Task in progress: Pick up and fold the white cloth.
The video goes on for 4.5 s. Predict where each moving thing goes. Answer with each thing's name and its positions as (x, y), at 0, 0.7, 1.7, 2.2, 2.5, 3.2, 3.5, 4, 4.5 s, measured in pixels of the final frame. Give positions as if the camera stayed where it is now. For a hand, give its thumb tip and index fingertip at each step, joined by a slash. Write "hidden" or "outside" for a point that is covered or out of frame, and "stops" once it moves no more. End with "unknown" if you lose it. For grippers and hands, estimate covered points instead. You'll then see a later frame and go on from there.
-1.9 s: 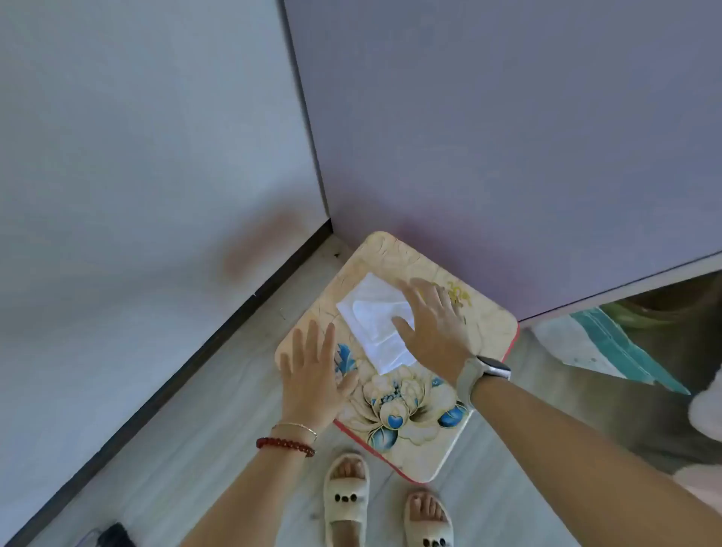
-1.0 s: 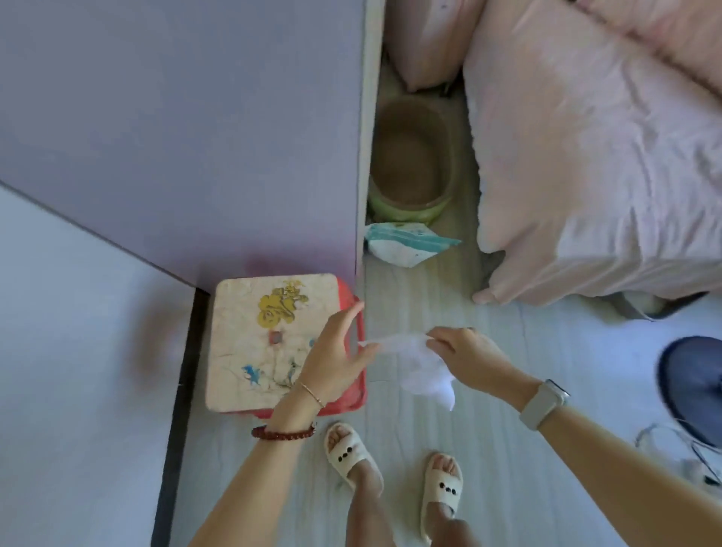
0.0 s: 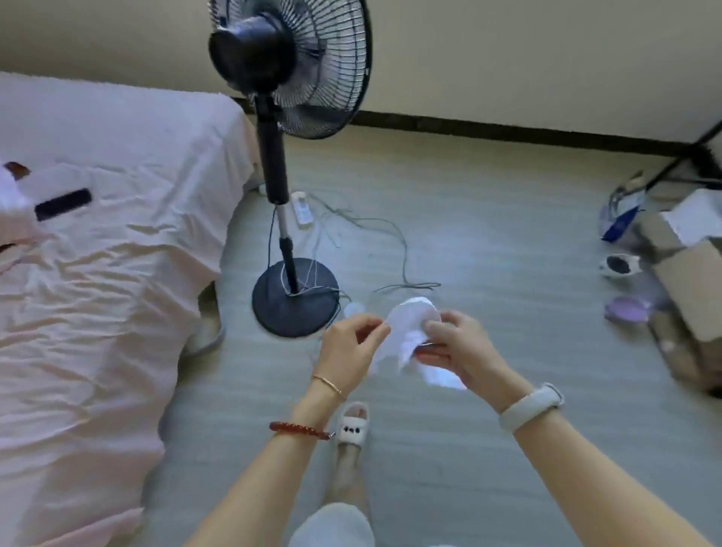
white cloth: (411, 336) (567, 160) (510, 24) outside outside outside outside outside outside
left hand: (384, 325)/(383, 327) (571, 126)/(592, 111) (494, 20)/(480, 29) outside outside outside outside outside outside
right hand: (422, 327)/(418, 323) (573, 162)/(573, 162) (515, 14)/(507, 11) outside outside outside outside outside outside

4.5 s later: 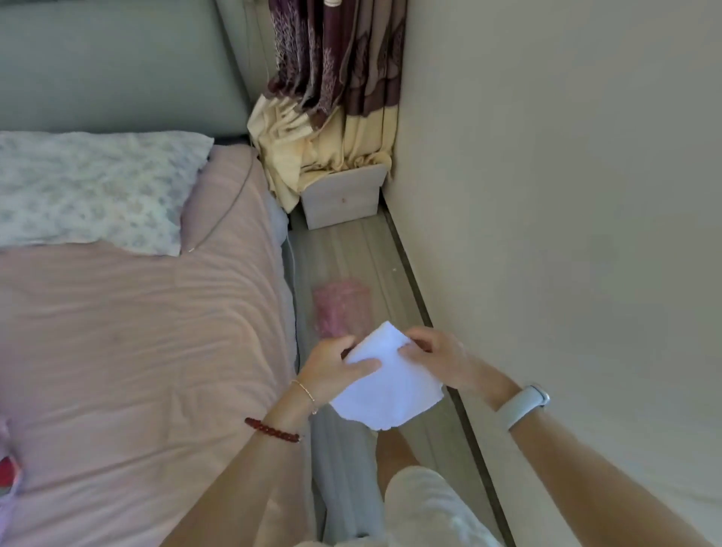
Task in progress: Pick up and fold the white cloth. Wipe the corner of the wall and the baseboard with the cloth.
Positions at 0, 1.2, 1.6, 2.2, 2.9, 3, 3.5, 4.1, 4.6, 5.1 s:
white cloth: (387, 381) (394, 195) (390, 237) (381, 215) (372, 215) (376, 215) (382, 217) stops
left hand: (388, 363)/(358, 365) (359, 172)/(360, 179) (363, 214)/(367, 214) (380, 215)/(377, 214) (372, 213)/(370, 213) (376, 214)/(373, 213) (383, 213)/(384, 213) stops
right hand: (401, 346)/(406, 364) (404, 182)/(405, 185) (393, 229)/(398, 231) (387, 214)/(387, 215) (397, 232)/(401, 217) (403, 231)/(407, 218) (390, 230)/(399, 220) (405, 232)/(404, 241) (400, 237)/(401, 228) (400, 242)/(402, 228)

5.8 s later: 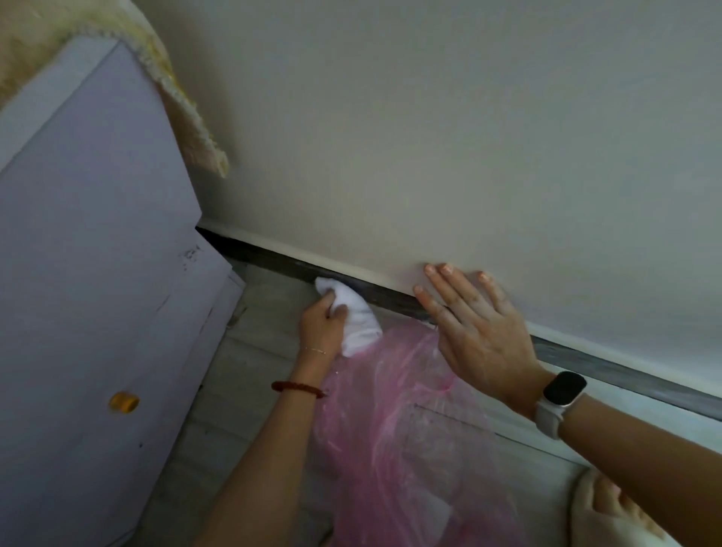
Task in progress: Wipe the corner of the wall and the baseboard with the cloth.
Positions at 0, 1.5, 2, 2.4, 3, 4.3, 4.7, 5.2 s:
white cloth: (352, 316) (395, 337) (420, 354) (488, 355) (445, 358) (361, 329) (443, 333) (460, 332)
pink plastic bag: (412, 440) (412, 440) (412, 440) (415, 465) (381, 483) (352, 502) stops
left hand: (338, 304)/(335, 296) (387, 324)/(396, 306) (419, 353)/(397, 295) (393, 402)/(402, 370) (320, 403)/(305, 372) (327, 310)/(284, 266) (367, 292)/(315, 241) (393, 298)/(360, 239)
right hand: (445, 321)/(425, 278) (462, 341)/(447, 305) (444, 358)/(443, 344) (499, 362)/(516, 355) (455, 366)/(465, 351) (365, 331)/(354, 320) (435, 322)/(418, 322) (462, 332)/(458, 326)

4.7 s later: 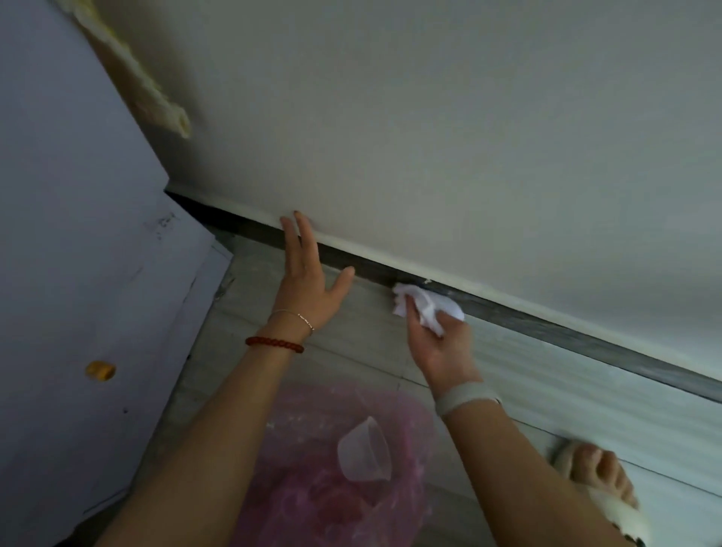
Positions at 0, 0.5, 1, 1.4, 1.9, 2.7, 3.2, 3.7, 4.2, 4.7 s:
white cloth: (428, 307) (445, 307) (430, 301) (430, 314) (556, 350) (437, 307) (663, 355) outside outside (646, 418)
left hand: (351, 264)/(297, 210) (375, 271)/(341, 208) (380, 279)/(363, 220) (373, 279)/(363, 218) (439, 316)/(453, 269) (380, 286)/(420, 247) (678, 309)/(693, 318) outside outside outside
right hand: (420, 295)/(403, 296) (448, 306)/(443, 300) (428, 305)/(433, 304) (436, 315)/(442, 317) (553, 349)/(556, 349) (434, 309)/(426, 308) (668, 362)/(677, 357) outside outside (668, 437)/(652, 420)

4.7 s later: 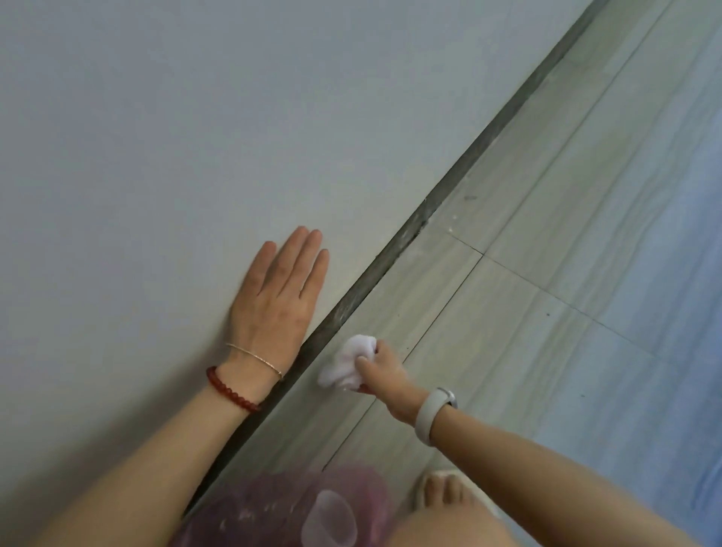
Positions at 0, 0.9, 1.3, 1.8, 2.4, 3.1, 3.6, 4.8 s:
white cloth: (347, 362) (378, 302) (349, 316) (381, 279) (389, 272) (394, 277) (455, 183) (398, 270)
left hand: (296, 272)/(314, 242) (311, 279)/(323, 258) (316, 302)/(325, 281) (336, 321)/(332, 284) (352, 282)/(361, 253) (355, 270)/(367, 233) (368, 253)/(383, 215) (372, 237)/(380, 214)
right hand: (358, 361)/(358, 350) (380, 311)/(381, 293) (354, 312)/(352, 303) (376, 281)/(380, 268) (389, 268)/(391, 265) (398, 269)/(398, 269) (465, 177)/(463, 175) (392, 273)/(391, 275)

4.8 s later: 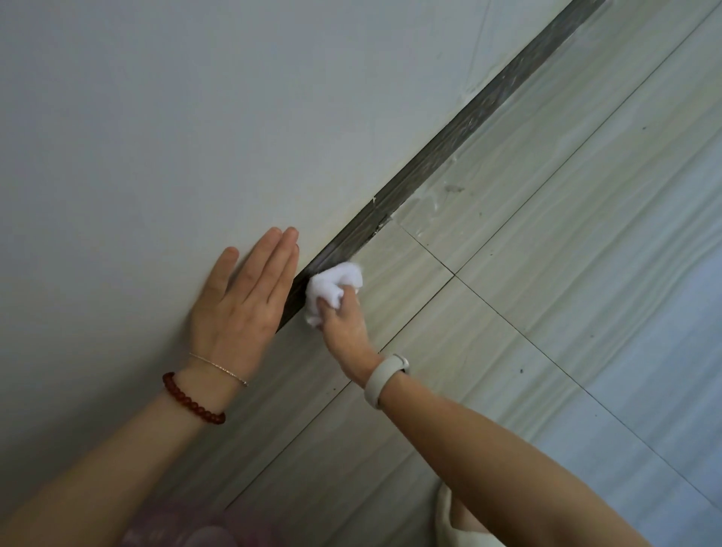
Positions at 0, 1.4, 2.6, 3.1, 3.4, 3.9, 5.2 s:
white cloth: (333, 290) (436, 168) outside hidden hidden hidden (604, 2)
left hand: (262, 271)/(284, 232) (395, 158)/(403, 128) (515, 202)/(513, 131) unknown
right hand: (322, 296)/(326, 293) (440, 158)/(437, 152) outside unknown

